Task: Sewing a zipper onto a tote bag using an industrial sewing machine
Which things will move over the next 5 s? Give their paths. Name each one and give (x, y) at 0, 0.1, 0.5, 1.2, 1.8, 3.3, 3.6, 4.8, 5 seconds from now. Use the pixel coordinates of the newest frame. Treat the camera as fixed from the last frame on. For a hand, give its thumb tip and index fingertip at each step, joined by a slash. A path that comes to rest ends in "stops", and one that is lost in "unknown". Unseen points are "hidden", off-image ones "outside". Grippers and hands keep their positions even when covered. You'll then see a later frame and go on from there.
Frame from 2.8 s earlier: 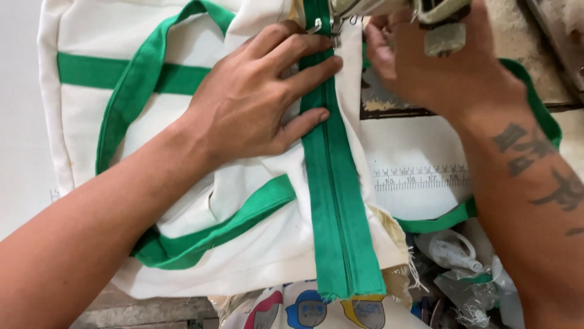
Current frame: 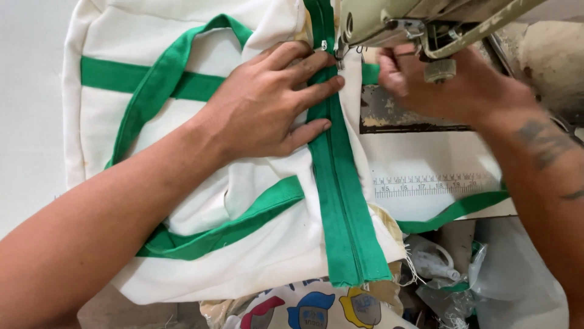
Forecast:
white tote bag with green handles and zipper: (233, 160) (231, 162) (232, 163) (230, 189) (221, 181) (227, 176) (228, 169) (224, 168) (222, 169)
left hand: (331, 124)/(341, 78) (331, 127)/(341, 80) (332, 125)/(342, 75) outside/(333, 318) (316, 222)/(305, 151) (332, 220)/(352, 174) (331, 226)/(349, 191) (329, 184)/(346, 137) (322, 185)/(344, 136)
right hand: (449, 18)/(385, 43) (396, 66)/(389, 46) (426, 68)/(442, 71) (412, 274)/(419, 247) (351, 256)/(368, 235) (356, 281)/(376, 262) (360, 278)/(362, 254) (348, 186)/(341, 131) (348, 184)/(340, 128)

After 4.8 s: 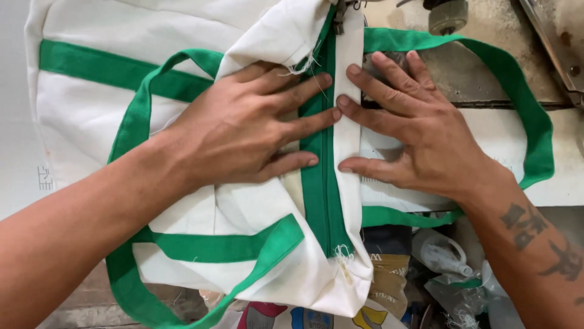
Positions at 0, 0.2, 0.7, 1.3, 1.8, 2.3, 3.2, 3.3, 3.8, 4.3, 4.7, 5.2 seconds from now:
white tote bag with green handles and zipper: (205, 142) (205, 143) (199, 123) (196, 127) (205, 142) (212, 153) (209, 146) (210, 143) (206, 135) (204, 135) (204, 140) (204, 145)
left hand: (319, 162)/(341, 110) (313, 163)/(338, 110) (307, 141)/(336, 85) (309, 246)/(292, 227) (322, 218)/(331, 185) (326, 208)/(313, 206) (320, 217)/(311, 199) (327, 204)/(322, 197) (288, 202)/(326, 180) (283, 202)/(325, 183) (280, 223)/(333, 207) (316, 173)/(326, 162)
right hand: (344, 167)/(335, 103) (344, 164)/(334, 101) (344, 143)/(338, 76) (463, 189)/(478, 175) (354, 226)/(362, 217) (338, 211)/(348, 193) (342, 254)/(352, 200) (381, 217)/(425, 196) (369, 233)/(360, 232) (346, 241)/(352, 245) (350, 246)/(359, 239) (333, 206)/(352, 185)

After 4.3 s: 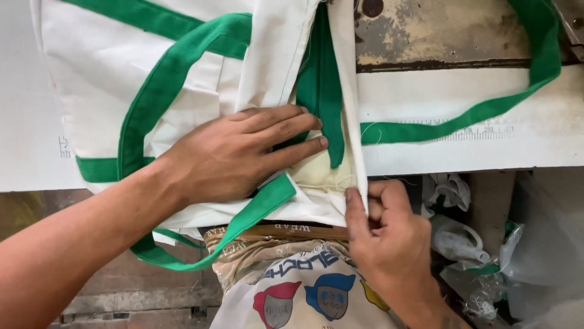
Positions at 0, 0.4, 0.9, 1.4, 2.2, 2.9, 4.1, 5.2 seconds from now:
white tote bag with green handles and zipper: (205, 96) (205, 101) (205, 105) (207, 104) (200, 102) (203, 104) (200, 92) (190, 92)
left hand: (282, 160)/(323, 139) (282, 183)/(330, 163) (313, 130)/(322, 117) (314, 125)/(322, 114) (314, 132)/(326, 125) (313, 145)/(333, 130) (298, 156)/(341, 138) (293, 144)/(329, 122)
right hand: (347, 200)/(353, 206) (350, 205)/(359, 197) (331, 164)/(350, 143) (337, 161)/(352, 146) (343, 146)/(339, 143) (347, 144)/(349, 166) (339, 192)/(353, 184) (330, 185)/(344, 210)

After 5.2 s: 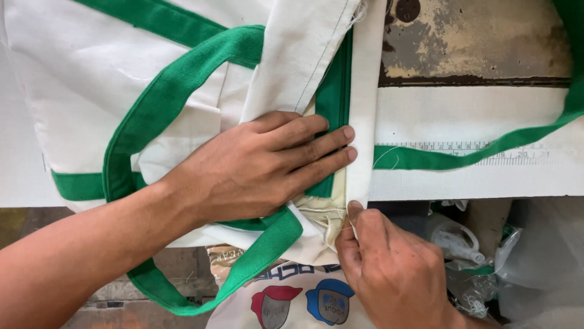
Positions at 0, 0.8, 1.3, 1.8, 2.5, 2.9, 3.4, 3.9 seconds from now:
white tote bag with green handles and zipper: (196, 110) (209, 116) (208, 115) (204, 115) (202, 106) (203, 82) (197, 50) (191, 38)
left hand: (311, 171)/(353, 149) (319, 169)/(362, 144) (321, 169)/(350, 145) (324, 169)/(348, 139) (323, 169)/(347, 130) (323, 147)/(350, 113) (343, 93)/(358, 26) (339, 93)/(348, 61)
right hand: (348, 213)/(363, 242) (384, 165)/(393, 129) (350, 188)/(368, 129) (350, 184)/(358, 137) (351, 183)/(355, 134) (353, 168)/(354, 114) (352, 139)/(361, 85) (351, 149)/(358, 70)

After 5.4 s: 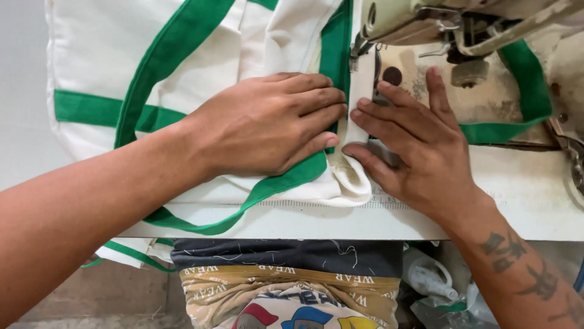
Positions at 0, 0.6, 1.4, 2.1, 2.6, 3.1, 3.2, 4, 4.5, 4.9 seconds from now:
white tote bag with green handles and zipper: (205, 78) (223, 67) (219, 71) (215, 31) (196, 95) (215, 81) (202, 73) (206, 88) (201, 90) (211, 85)
left hand: (340, 146)/(348, 107) (339, 152)/(358, 116) (338, 144)/(353, 113) (340, 85)/(351, 65) (276, 236)/(273, 236) (400, 237)/(368, 208) (300, 133)/(294, 104) (347, 165)/(358, 117) (351, 180)/(337, 157) (306, 142)/(359, 123)
right hand: (345, 149)/(354, 119) (388, 136)/(387, 119) (352, 161)/(357, 129) (364, 119)/(363, 92) (365, 114)/(374, 80) (354, 192)/(372, 190) (366, 177)/(377, 168) (365, 182)/(381, 169) (375, 180)/(386, 154) (360, 186)/(362, 163)

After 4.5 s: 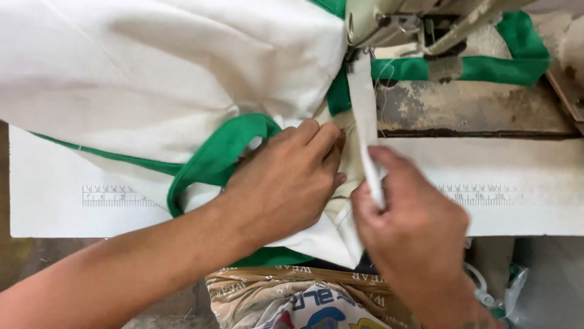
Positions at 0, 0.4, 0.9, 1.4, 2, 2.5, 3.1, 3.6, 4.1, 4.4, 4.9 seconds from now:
white tote bag with green handles and zipper: (201, 101) (210, 95) (207, 98) (208, 100) (211, 103) (212, 107) (212, 98) (208, 96) (229, 114) (193, 143) (204, 129)
left hand: (345, 174)/(332, 153) (302, 141)/(350, 119) (296, 155)/(338, 127) (319, 153)/(348, 115) (315, 144)/(335, 116) (322, 162)/(344, 116) (315, 156)/(345, 111) (330, 82)/(331, 55) unknown
right hand: (369, 174)/(378, 148) (356, 180)/(357, 158) (355, 178)/(352, 152) (339, 180)/(355, 157) (347, 159)/(356, 99) (347, 162)/(355, 110) (350, 156)/(352, 113) (350, 146)/(349, 106) (351, 125)/(351, 85) (354, 119)/(363, 68) (346, 186)/(374, 154)

